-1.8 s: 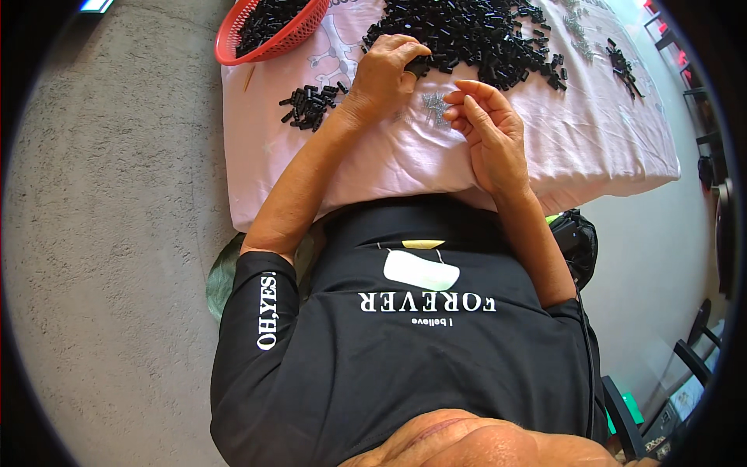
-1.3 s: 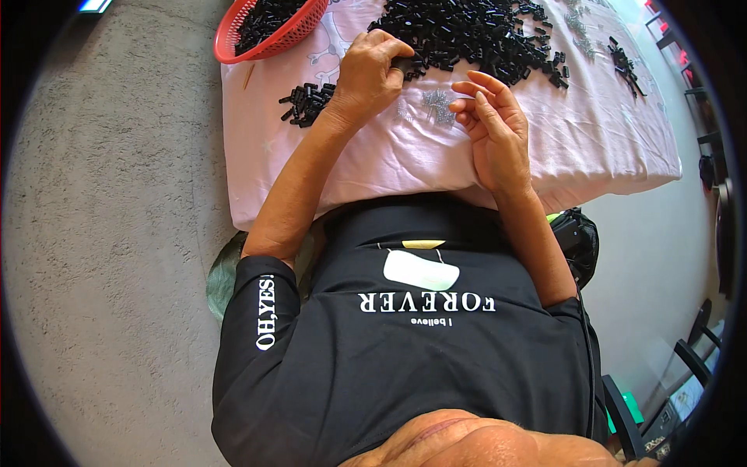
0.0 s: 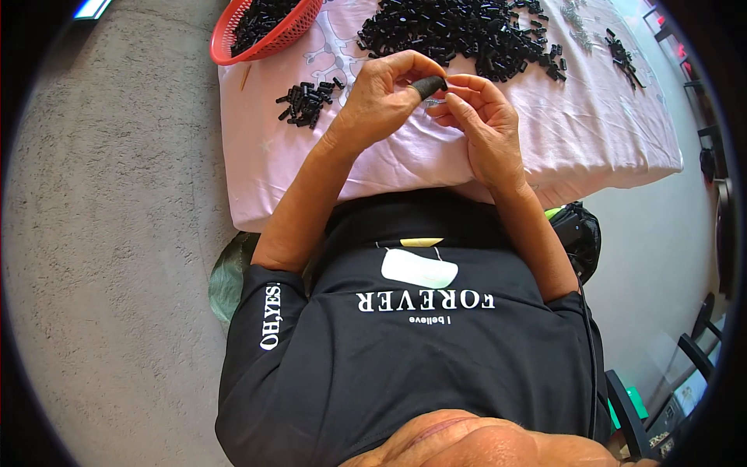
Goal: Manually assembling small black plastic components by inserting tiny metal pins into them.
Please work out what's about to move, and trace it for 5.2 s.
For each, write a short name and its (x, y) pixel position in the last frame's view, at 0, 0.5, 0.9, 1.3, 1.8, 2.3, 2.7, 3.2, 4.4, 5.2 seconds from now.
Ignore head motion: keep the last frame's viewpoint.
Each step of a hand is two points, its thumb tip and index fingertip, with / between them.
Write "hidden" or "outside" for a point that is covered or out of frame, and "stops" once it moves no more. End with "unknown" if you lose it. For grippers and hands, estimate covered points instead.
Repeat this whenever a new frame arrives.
small black plastic housing: (444, 84) (447, 93) (445, 93) (442, 99) (452, 94) (451, 94) (452, 92) (448, 95) (445, 97) (448, 101)
small black plastic insert: hidden hidden hidden hidden hidden hidden (432, 89) (429, 91) (435, 97) (443, 102)
left hand: (430, 85)/(441, 78) (392, 113)/(403, 105) (392, 111)/(406, 101) (417, 102)/(429, 91) (404, 74)/(409, 67) (417, 68)/(418, 59) (425, 95)/(426, 86) (419, 98)/(420, 90) (413, 102)/(424, 94) (425, 111)/(431, 106)
right hand: (452, 96)/(448, 82) (455, 97)/(449, 90) (456, 97)/(447, 89) (450, 99)/(438, 96) (462, 93)/(449, 91) stops

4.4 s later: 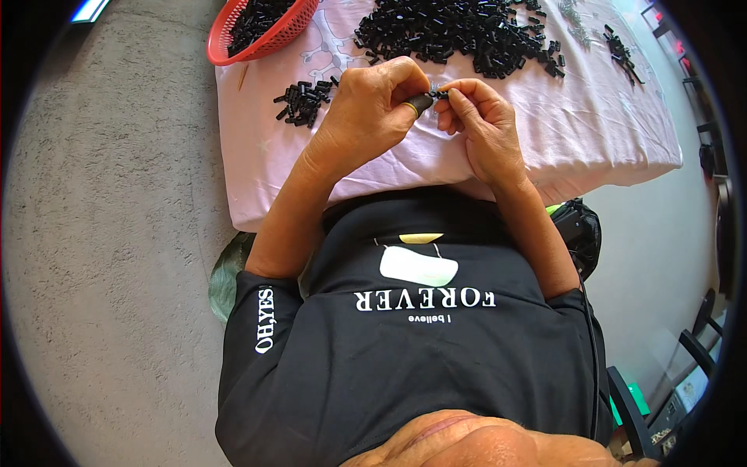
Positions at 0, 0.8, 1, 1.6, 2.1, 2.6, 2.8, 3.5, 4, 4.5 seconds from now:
small black plastic housing: (442, 95) (445, 99) (445, 103) (449, 106) (449, 109) (448, 113) (450, 112) hidden hidden hidden
small black plastic insert: (432, 95) (440, 100) (443, 104) (448, 112) (448, 115) (448, 118) (449, 117) hidden hidden hidden
left hand: (410, 100)/(421, 92) (422, 109)/(428, 104) (425, 112)/(433, 104) (434, 121)/(445, 92) (429, 122)/(451, 96) (429, 123)/(450, 102) (429, 122)/(448, 101) (324, 92)/(321, 78) (370, 72)/(389, 59) (359, 75)/(370, 65)
right hand: (452, 93)/(441, 92) (455, 97)/(443, 90) (454, 98)/(441, 93) (457, 98)/(446, 88) (457, 99)/(448, 88) (457, 106)/(451, 98) (458, 106)/(450, 96) (463, 94)/(445, 79) stops

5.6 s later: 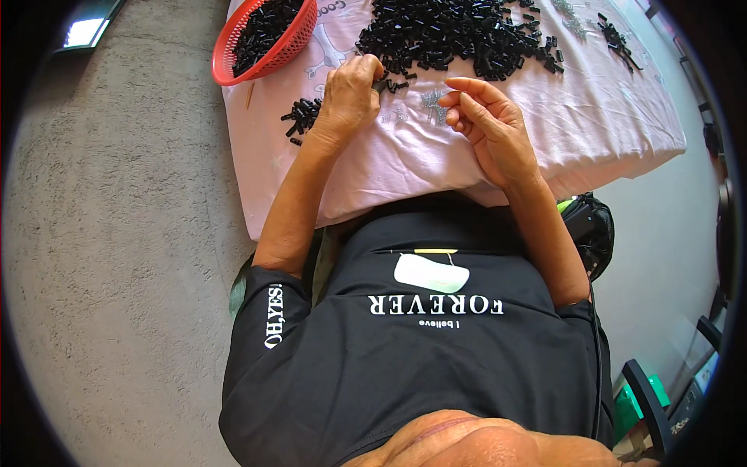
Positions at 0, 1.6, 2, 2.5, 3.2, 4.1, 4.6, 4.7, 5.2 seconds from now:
small black plastic housing: hidden (447, 103) (443, 106) (441, 114) (446, 105) (443, 109) (444, 110) (443, 114) (444, 123)
small black plastic insert: hidden (375, 92) (375, 92) (375, 92) (376, 91) (431, 109) (437, 112) (438, 115) (440, 129)
left hand: (368, 82)/(377, 72) (392, 128)/(392, 120) (410, 117)/(415, 108) (422, 118)/(426, 109) (358, 97)/(374, 80) (422, 119)/(424, 105) (424, 125)/(429, 113) (424, 127)/(430, 116) (431, 137)/(434, 116)
right hand: (466, 98)/(450, 83) (452, 107)/(446, 97) (449, 112)/(440, 102) (449, 118)/(439, 108) (453, 110)/(445, 101) (453, 111)/(443, 104) (455, 112)/(443, 105) (453, 114)/(443, 107) (451, 120)/(441, 112)

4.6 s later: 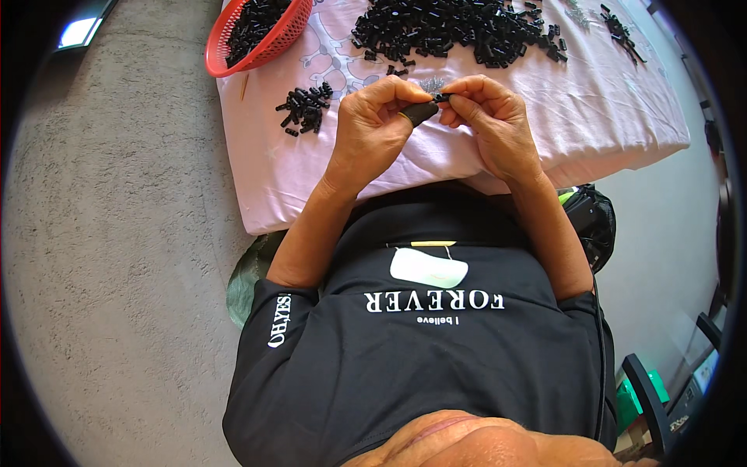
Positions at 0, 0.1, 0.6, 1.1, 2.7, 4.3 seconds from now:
small black plastic insert: (437, 99) (437, 102) (440, 116) (448, 117) hidden hidden
left hand: (423, 112)/(429, 100) (424, 114)/(430, 102) (430, 124)/(434, 103) (428, 123)/(455, 97) (348, 85)/(357, 67) (354, 56)/(362, 40)
right hand: (455, 99)/(443, 91) (454, 101)/(443, 93) (451, 107)/(440, 99) (456, 104)/(449, 87) (465, 94)/(446, 75) (461, 93)/(442, 75)

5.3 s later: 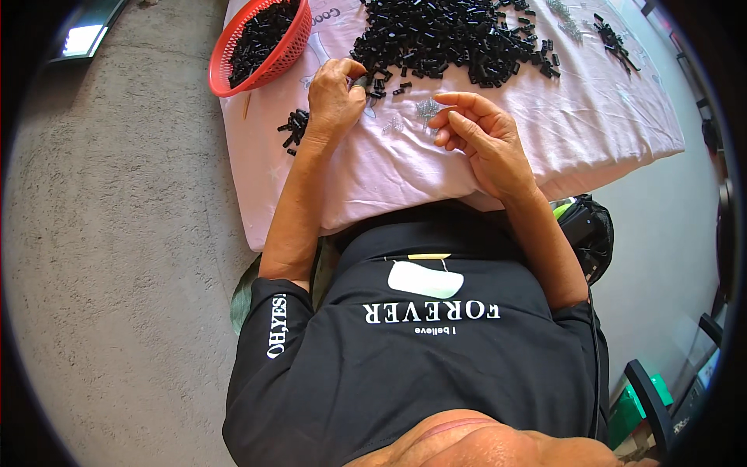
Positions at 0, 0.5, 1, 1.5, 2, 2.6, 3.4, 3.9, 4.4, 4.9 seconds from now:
small black plastic housing: hidden hidden hidden hidden (433, 118) (438, 118) (446, 100) (450, 104) stops
left hand: (355, 85)/(361, 73) (400, 65)/(414, 52) (377, 69)/(391, 54) (367, 86)/(379, 76) (422, 119)/(428, 114) (425, 124)/(428, 113) (370, 133)/(379, 123) (384, 84)/(397, 74) (406, 70)/(416, 58) (377, 69)/(391, 54)

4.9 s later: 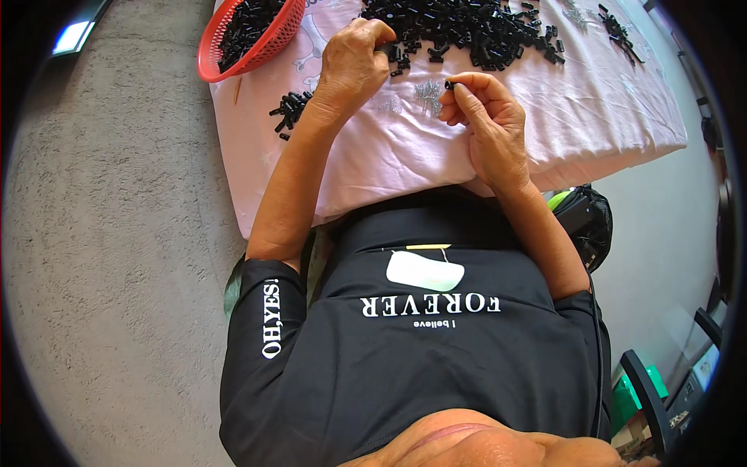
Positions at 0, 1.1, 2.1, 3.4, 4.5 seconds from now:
small black plastic housing: (451, 85) (447, 83) (446, 87) (444, 92) (437, 96)
left hand: (373, 49)/(388, 34) (411, 90)/(422, 77) (361, 117)/(373, 101) (362, 97)/(369, 84) (406, 110)/(414, 94)
right hand: (458, 90)/(449, 81) (459, 86)/(447, 77) (459, 93)/(447, 79) (454, 98)/(442, 87) (447, 97)/(436, 90)

